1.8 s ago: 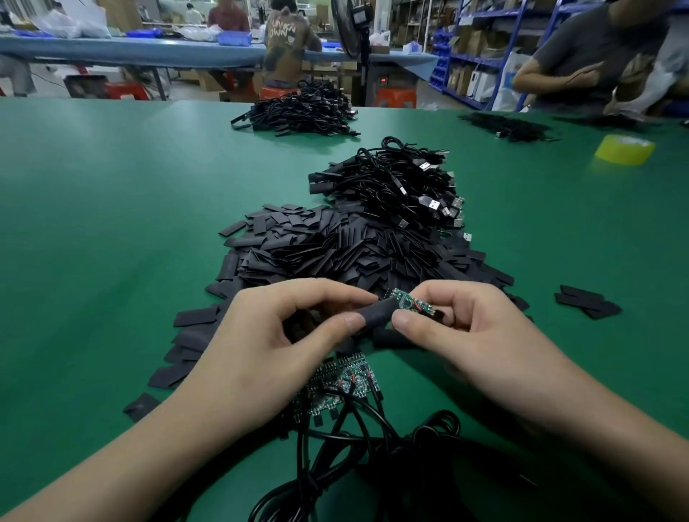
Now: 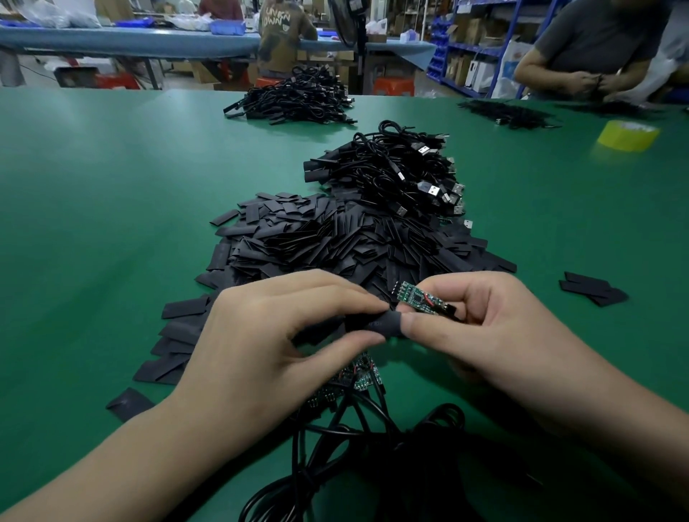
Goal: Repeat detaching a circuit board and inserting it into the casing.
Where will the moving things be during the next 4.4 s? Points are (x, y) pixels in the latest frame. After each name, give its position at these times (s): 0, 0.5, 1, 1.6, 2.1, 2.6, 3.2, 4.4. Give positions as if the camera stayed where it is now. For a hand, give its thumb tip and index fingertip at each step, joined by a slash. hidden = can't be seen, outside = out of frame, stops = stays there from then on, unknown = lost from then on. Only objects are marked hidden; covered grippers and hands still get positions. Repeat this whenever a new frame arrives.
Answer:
small circuit board with USB cable: (422, 300) (427, 297) (414, 284) (398, 307) (393, 319) (395, 323) (391, 303) (389, 303)
flat black casing sleeve: (375, 323) (390, 323) (362, 303) (363, 302) (362, 315) (373, 323) (362, 307) (372, 297)
right hand: (389, 324)/(392, 342) (398, 314)/(401, 327) (428, 287)/(419, 301) (410, 301)/(405, 320) (406, 310)/(402, 326) (396, 319)/(403, 313) (403, 310)/(404, 310) (406, 305)/(397, 307)

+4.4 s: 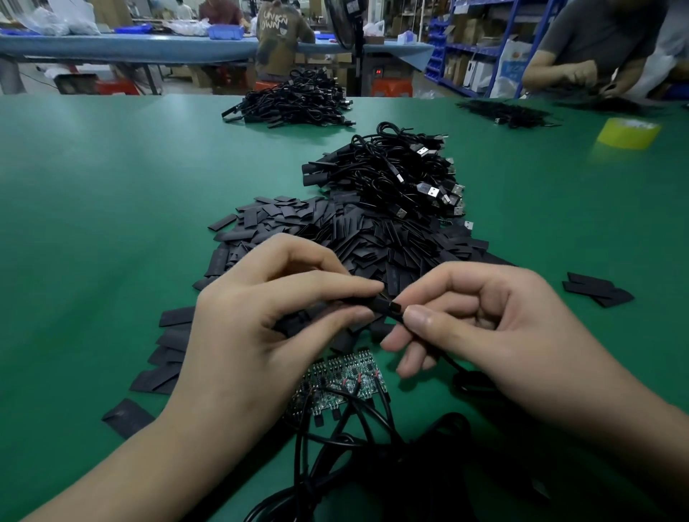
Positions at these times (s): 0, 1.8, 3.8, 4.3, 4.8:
flat black casing sleeve: (372, 303) (367, 289) hidden hidden hidden
left hand: (370, 305)/(370, 278) (395, 332)/(352, 234) unknown
right hand: (407, 311)/(398, 313) (399, 321)/(390, 342) unknown

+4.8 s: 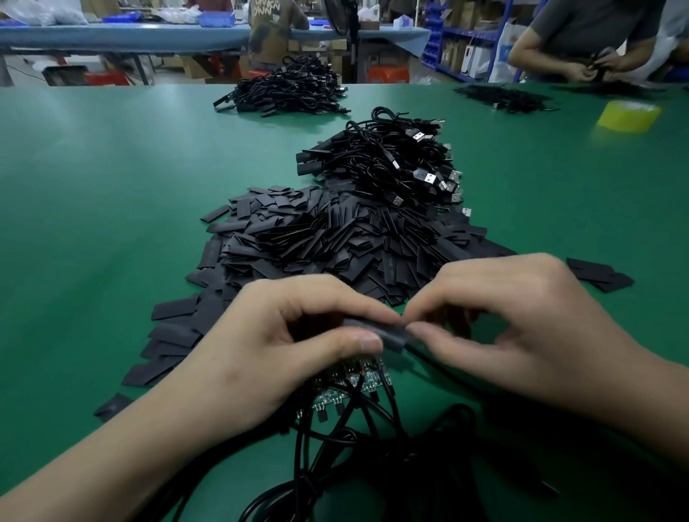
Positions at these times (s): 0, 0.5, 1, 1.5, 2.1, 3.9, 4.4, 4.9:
green circuit board panel with cables: (347, 384) (347, 384) (347, 384) (347, 384) (335, 363) hidden hidden (320, 379)
small circuit board with USB cable: hidden (379, 310) (358, 294) (420, 131) (341, 141) hidden hidden hidden
flat black casing sleeve: hidden (365, 292) (343, 274) (394, 102) hidden hidden hidden hidden

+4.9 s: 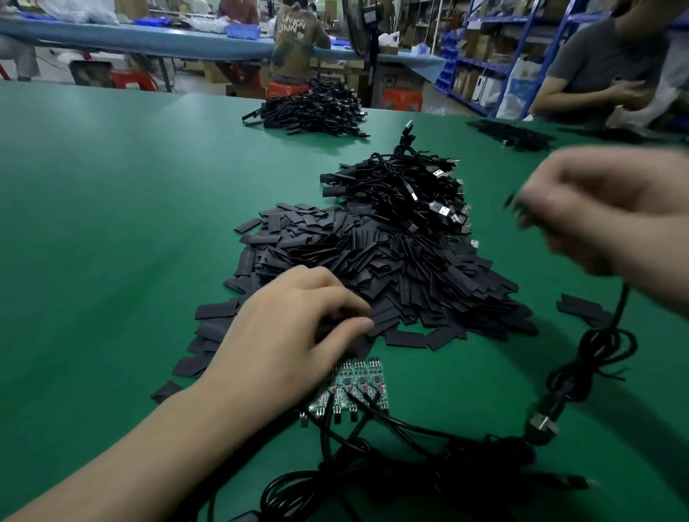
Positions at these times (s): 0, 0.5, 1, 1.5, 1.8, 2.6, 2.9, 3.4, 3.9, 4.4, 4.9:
small circuit board with USB cable: hidden (419, 307) (416, 314) (403, 315) (401, 322) (393, 333) (398, 313) (400, 315) (401, 316) (394, 303) (380, 306)
flat black casing sleeve: hidden hidden (377, 319) (374, 312) (375, 321) (376, 336) (370, 317) (370, 317) (371, 317) (372, 292) (370, 287)

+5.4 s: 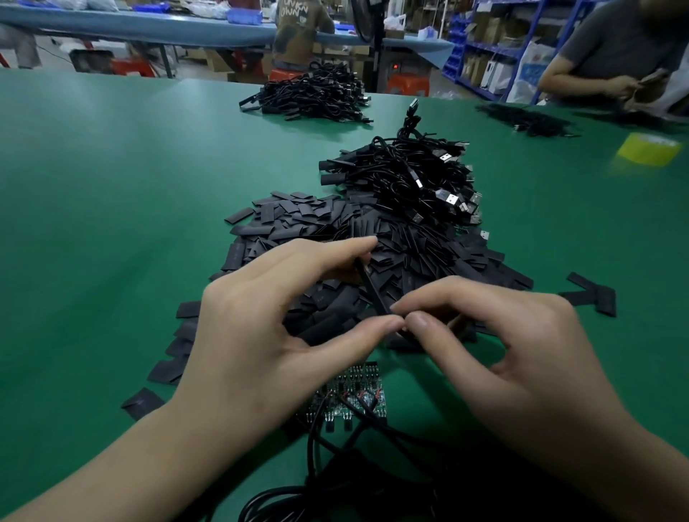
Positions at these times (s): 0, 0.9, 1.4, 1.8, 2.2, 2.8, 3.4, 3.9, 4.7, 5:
green circuit board panel with cables: (349, 393) (341, 386) (337, 381) (351, 361) (365, 363) (353, 367) (354, 372) (341, 351) (344, 363) (319, 367)
small circuit board with USB cable: (384, 309) (403, 81) (368, 140) stops
small circuit board with USB cable: hidden hidden hidden hidden (396, 357) (387, 359) (386, 364) (414, 310) (572, 175) (495, 245)
flat black casing sleeve: (371, 287) (385, 96) (347, 149) hidden hidden hidden hidden hidden hidden hidden
left hand: (396, 313)/(371, 241) (410, 391)/(363, 357) (376, 369)/(374, 349) (364, 351)/(372, 332) (381, 350)/(383, 335) (371, 353)/(374, 350) (366, 362)/(372, 358) (369, 328)/(365, 325) (376, 348)/(378, 322) (352, 294)/(328, 326)
right hand: (414, 313)/(397, 313) (458, 65)/(448, 61) (385, 124)/(400, 120) (367, 290)/(381, 324) (380, 342)/(395, 368) (384, 345)/(381, 363) (380, 352)/(379, 373) (414, 293)/(405, 315) (591, 151)/(566, 183) unknown

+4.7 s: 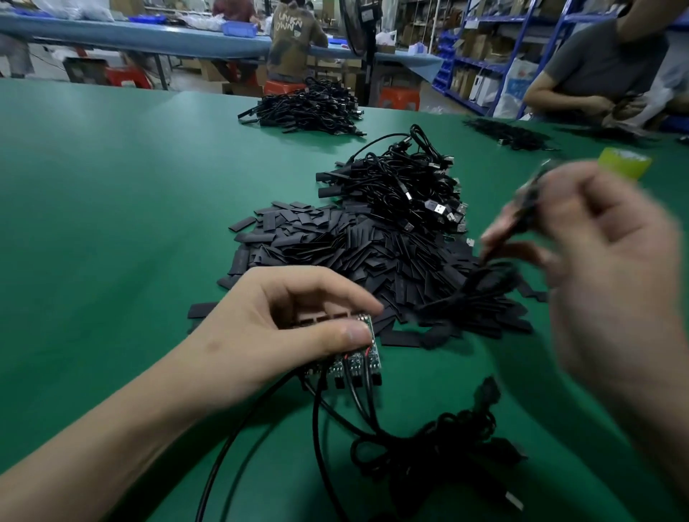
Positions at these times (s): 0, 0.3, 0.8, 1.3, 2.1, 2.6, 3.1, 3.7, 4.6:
green circuit board panel with cables: (347, 350) (322, 358) (295, 384) hidden hidden hidden hidden hidden hidden
small circuit board with USB cable: (532, 194) (473, 251) (409, 313) (403, 310) (397, 321) (398, 323) (399, 331) (400, 335) (396, 309)
flat black casing sleeve: hidden hidden hidden (359, 320) (365, 316) (365, 321) (368, 329) (375, 334) (368, 313)
left hand: (373, 338)/(375, 316) (352, 293)/(330, 323) (344, 326)/(343, 318) (375, 331)/(370, 311) (373, 331)/(368, 308) (374, 333)/(368, 312) (376, 342)/(373, 322) (384, 344)/(383, 321) (379, 322)/(379, 299)

